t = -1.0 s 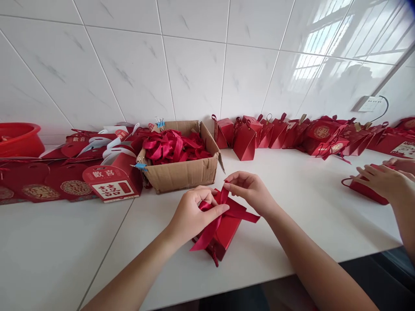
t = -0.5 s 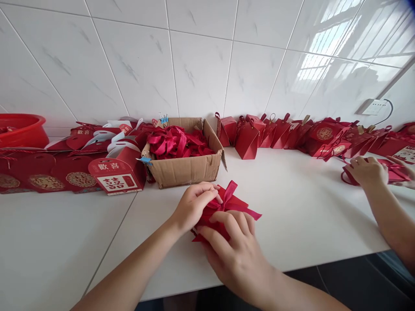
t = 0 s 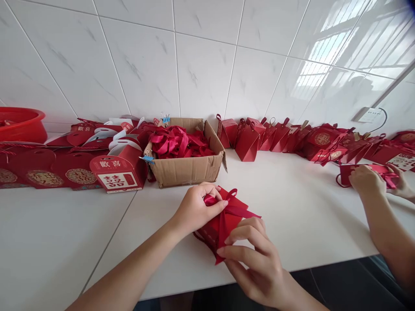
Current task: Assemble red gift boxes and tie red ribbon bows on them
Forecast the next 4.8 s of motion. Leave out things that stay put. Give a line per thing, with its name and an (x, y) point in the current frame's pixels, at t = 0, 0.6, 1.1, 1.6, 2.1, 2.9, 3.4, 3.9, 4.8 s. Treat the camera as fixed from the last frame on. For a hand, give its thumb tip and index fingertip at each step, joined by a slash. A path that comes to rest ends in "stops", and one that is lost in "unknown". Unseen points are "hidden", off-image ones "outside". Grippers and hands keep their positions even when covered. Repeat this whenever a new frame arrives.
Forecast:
red paper gift box: (219, 225) (222, 220) (224, 221) (224, 221) (224, 220) (226, 221) stops
left hand: (227, 201)/(220, 206) (228, 199)/(220, 206) (230, 205)/(219, 209) (228, 204)/(213, 207) (227, 205)/(216, 206) (229, 206)/(208, 207) (227, 200)/(216, 210) (228, 206)/(207, 211) (226, 200)/(207, 209)
right hand: (232, 252)/(221, 255) (254, 202)/(244, 194) (253, 218)/(265, 232) (268, 225)/(281, 238) (254, 191)/(256, 200) (233, 197)/(237, 199) (233, 198)/(242, 202) (237, 198)/(249, 202) (249, 203)/(262, 204)

